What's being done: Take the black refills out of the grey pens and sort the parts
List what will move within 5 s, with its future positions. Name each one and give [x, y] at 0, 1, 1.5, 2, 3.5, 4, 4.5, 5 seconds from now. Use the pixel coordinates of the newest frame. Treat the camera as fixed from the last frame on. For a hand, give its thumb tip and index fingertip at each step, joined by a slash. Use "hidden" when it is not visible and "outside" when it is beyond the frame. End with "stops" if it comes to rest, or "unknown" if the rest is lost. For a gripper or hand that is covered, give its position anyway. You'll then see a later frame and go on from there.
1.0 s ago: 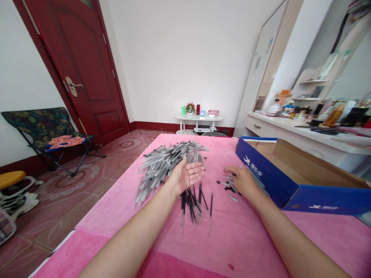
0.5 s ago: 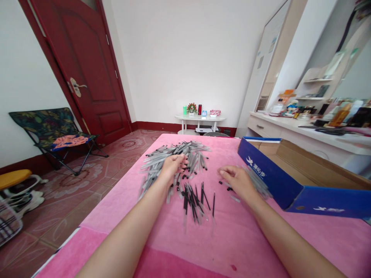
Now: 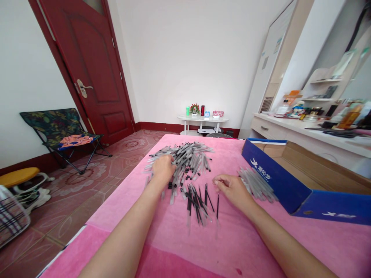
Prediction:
grey translucent pen barrel: hidden hidden [203, 174] [207, 183] [218, 180] stops
grey pen: hidden hidden hidden hidden [188, 151] [194, 156] [217, 172] [211, 158]
left hand: [177, 166]/[174, 161] [193, 173]/[192, 174] [189, 176]/[191, 177] [201, 179]/[200, 178] [190, 151]/[195, 154] [197, 155]/[201, 158] [218, 177]/[220, 183] [208, 160]/[211, 164]
right hand: [217, 182]/[214, 185] [214, 185]/[211, 188] [215, 185]/[211, 188] [218, 187]/[217, 187] [248, 173]/[245, 168] [236, 191]/[230, 190] [230, 165]/[228, 159] [227, 166]/[225, 170]

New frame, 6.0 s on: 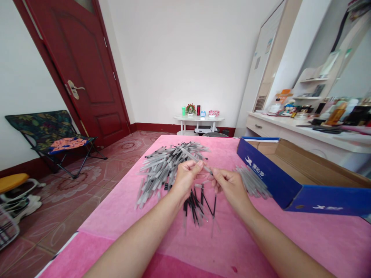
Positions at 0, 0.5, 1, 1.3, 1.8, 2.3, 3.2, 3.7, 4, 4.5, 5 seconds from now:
grey pen: [195, 161] [196, 161] [196, 160] [196, 160] [195, 160] [176, 155] [195, 161] [199, 165] [202, 169] [191, 159] [217, 165]
left hand: [203, 162]/[206, 165] [203, 162]/[206, 165] [204, 163]/[206, 166] [203, 163]/[205, 166] [202, 161]/[204, 165] [182, 153]/[185, 156] [200, 160]/[203, 165] [204, 168]/[207, 174] [205, 172]/[206, 176] [197, 160]/[199, 165] [208, 171]/[209, 170]
right hand: [213, 171]/[211, 181] [211, 172]/[212, 179] [211, 172]/[212, 176] [209, 174]/[214, 177] [212, 174]/[216, 180] [217, 175]/[218, 180] [210, 178]/[213, 185] [208, 180]/[217, 189] [205, 184]/[215, 191] [204, 185]/[206, 189] [225, 173]/[228, 179]

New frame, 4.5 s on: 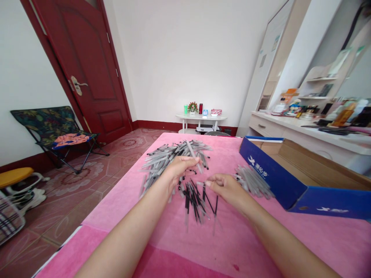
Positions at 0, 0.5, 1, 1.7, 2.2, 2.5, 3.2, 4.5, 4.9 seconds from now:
grey translucent pen barrel: [220, 177] [220, 177] [220, 177] [220, 177] [220, 177] [215, 179] [219, 174] [253, 159] hidden
grey pen: [194, 157] [220, 164] hidden hidden hidden hidden hidden hidden hidden
left hand: [200, 159]/[202, 163] [211, 169]/[212, 168] [213, 171]/[213, 171] [212, 171]/[213, 171] [207, 169]/[208, 169] [198, 163]/[199, 162] [203, 168]/[203, 166] [199, 165]/[200, 167] [171, 164]/[172, 164]
right hand: [207, 184]/[209, 188] [228, 172]/[231, 179] [258, 172]/[261, 174] [241, 159]/[233, 170] [226, 184]/[227, 188] [224, 180]/[216, 178] [218, 176]/[212, 175] [245, 172]/[244, 170] [210, 189]/[205, 187]

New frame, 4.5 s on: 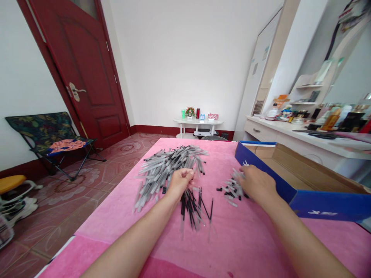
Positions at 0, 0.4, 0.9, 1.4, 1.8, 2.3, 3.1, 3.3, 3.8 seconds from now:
grey pen: hidden hidden hidden [136, 196] [172, 160] [187, 168] [182, 166] [167, 157] [196, 168]
left hand: [195, 171]/[196, 173] [167, 170]/[168, 170] [156, 194]/[151, 187] [130, 208]/[132, 209] [179, 163]/[179, 162] [190, 172]/[194, 172] [186, 165]/[187, 168] [168, 157]/[168, 156] [200, 175]/[203, 179]
right hand: [239, 177]/[238, 174] [206, 194]/[201, 193] [205, 193]/[202, 194] [205, 193]/[203, 193] [195, 170]/[189, 178] [196, 172]/[187, 186] [191, 181]/[194, 192] [196, 183]/[199, 197] [222, 174]/[223, 175]

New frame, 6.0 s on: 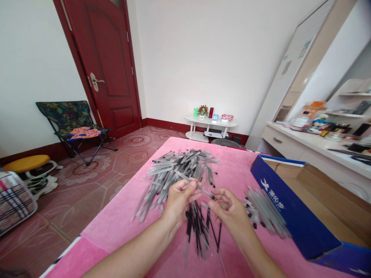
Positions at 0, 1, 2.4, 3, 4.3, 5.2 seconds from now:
grey pen: [194, 184] [165, 164] [183, 175] [198, 188] hidden hidden
left hand: [196, 183]/[198, 182] [169, 163]/[170, 163] [183, 172]/[185, 172] [204, 193]/[206, 192] [163, 183]/[161, 182] [209, 192]/[216, 203]
right hand: [211, 199]/[212, 198] [239, 192]/[245, 204] [239, 191]/[240, 194] [211, 204]/[210, 202] [234, 200]/[234, 201] [211, 203]/[204, 216]

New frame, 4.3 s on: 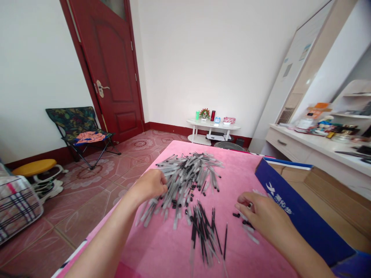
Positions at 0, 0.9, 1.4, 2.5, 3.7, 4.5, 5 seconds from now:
grey pen: hidden [206, 192] [204, 188] [225, 208] [198, 188] [199, 188] [200, 191]
left hand: [167, 187]/[165, 186] [215, 196]/[221, 207] [206, 185]/[208, 193] [226, 222]/[221, 230] [214, 198]/[216, 198] [217, 202]/[218, 200] [213, 200]/[214, 200]
right hand: [239, 205]/[240, 206] [216, 208]/[210, 221] [217, 218]/[222, 227] [238, 191]/[234, 188] [222, 200]/[223, 217] [221, 202]/[222, 221] [219, 208]/[218, 211]

